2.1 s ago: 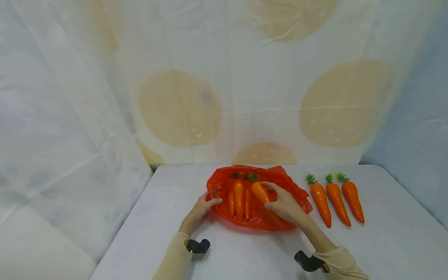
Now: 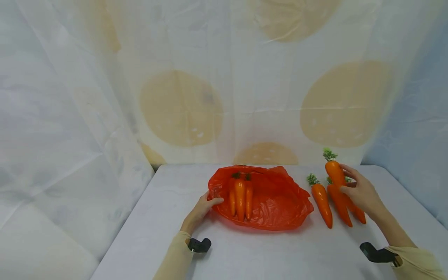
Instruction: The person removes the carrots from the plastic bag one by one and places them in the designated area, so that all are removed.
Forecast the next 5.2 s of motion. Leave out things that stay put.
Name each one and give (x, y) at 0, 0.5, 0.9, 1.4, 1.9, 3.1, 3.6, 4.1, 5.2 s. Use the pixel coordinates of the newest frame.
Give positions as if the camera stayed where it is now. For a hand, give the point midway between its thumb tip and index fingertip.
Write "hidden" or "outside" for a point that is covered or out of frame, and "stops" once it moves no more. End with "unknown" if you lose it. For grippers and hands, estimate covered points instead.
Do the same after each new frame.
orange carrot with green top: (338, 181) (366, 191) (373, 199) (374, 204) stops
right hand: (340, 176) (370, 186) (378, 194) (379, 200) (380, 201) (339, 180) (307, 178) (276, 186) (246, 193)

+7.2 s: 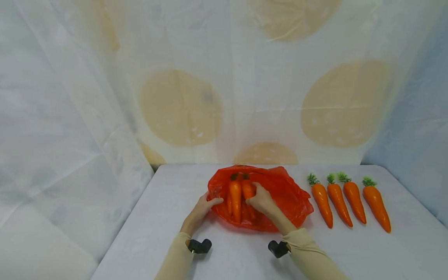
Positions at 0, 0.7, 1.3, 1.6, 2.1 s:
orange carrot with green top: (249, 196) (253, 195) (257, 200) (260, 201) (278, 193)
right hand: (251, 192) (255, 192) (258, 199) (262, 200) (281, 193)

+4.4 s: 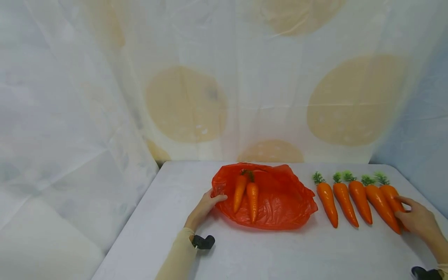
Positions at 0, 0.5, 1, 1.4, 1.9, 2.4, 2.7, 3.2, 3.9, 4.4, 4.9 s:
right hand: (401, 207) (405, 207) (400, 200) (374, 188) (340, 179) (294, 182) (276, 189) (258, 193) stops

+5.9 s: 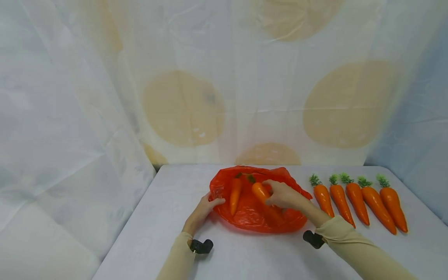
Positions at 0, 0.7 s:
orange carrot with green top: (266, 200) (299, 203)
right hand: (265, 195) (293, 198)

